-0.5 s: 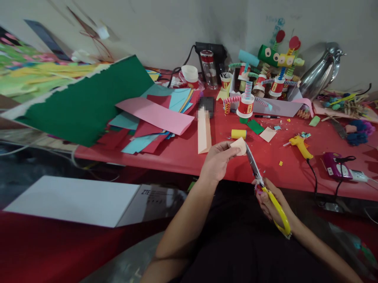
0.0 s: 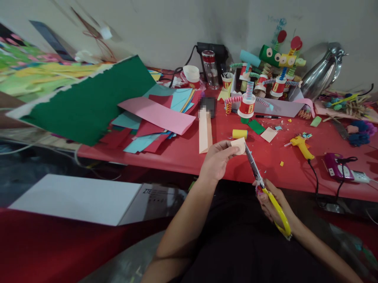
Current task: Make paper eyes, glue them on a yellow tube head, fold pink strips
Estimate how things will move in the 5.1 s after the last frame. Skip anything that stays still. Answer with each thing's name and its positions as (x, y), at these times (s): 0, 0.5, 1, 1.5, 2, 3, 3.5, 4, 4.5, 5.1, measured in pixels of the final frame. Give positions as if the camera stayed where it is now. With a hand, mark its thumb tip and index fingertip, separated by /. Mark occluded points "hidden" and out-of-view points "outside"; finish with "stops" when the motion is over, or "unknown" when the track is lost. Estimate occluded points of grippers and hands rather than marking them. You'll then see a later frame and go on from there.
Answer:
beige paper eye piece: (239, 145) (237, 144) (237, 143) (246, 155) (248, 157) (246, 156) (243, 155) (239, 152) stops
left hand: (240, 148)/(235, 148) (238, 146)/(233, 148) (237, 145)/(233, 147) (247, 157)/(246, 153) (248, 158)/(248, 156) (246, 157)/(244, 156) (243, 155)/(240, 152) stops
right hand: (257, 193)/(252, 191) (256, 194)/(252, 191) (266, 191)/(252, 188) (272, 187)/(255, 185) (269, 188)/(256, 183) (268, 190)/(256, 186) (266, 191)/(256, 187) (264, 193)/(255, 190) stops

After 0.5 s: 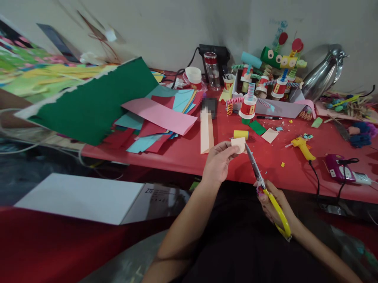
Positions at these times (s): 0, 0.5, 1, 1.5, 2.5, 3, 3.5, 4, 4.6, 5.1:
beige paper eye piece: (239, 145) (238, 144) (247, 156) (249, 157) (247, 157) (244, 155) (241, 152) (239, 151) (241, 153) (245, 158)
left hand: (239, 147)/(235, 148) (239, 146)/(234, 148) (248, 157)/(247, 154) (249, 159)/(249, 156) (248, 158)/(245, 157) (244, 156)/(242, 153) (243, 153)/(241, 152) (241, 152)/(239, 151) (242, 154)/(241, 153) (248, 159)/(245, 158)
right hand: (257, 194)/(253, 192) (267, 192)/(253, 189) (273, 188)/(257, 185) (270, 189)/(257, 184) (269, 190)/(257, 187) (267, 192)/(257, 188) (265, 193)/(256, 191) (264, 195)/(256, 193) (266, 195)/(257, 191) (268, 194)/(258, 190)

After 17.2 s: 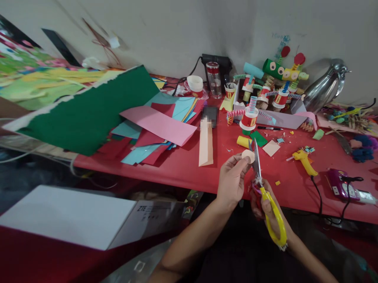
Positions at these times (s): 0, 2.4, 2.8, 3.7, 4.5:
beige paper eye piece: (248, 156) (235, 152) (233, 153) (230, 152) (237, 157)
left hand: (251, 156)/(244, 160) (236, 152)/(231, 154) (233, 152)/(229, 153) (230, 151)/(227, 150) (241, 157)/(240, 156)
right hand: (259, 201)/(252, 185) (257, 186)/(255, 187) (259, 188)/(257, 188) (255, 191)/(253, 191) (262, 195)/(253, 186)

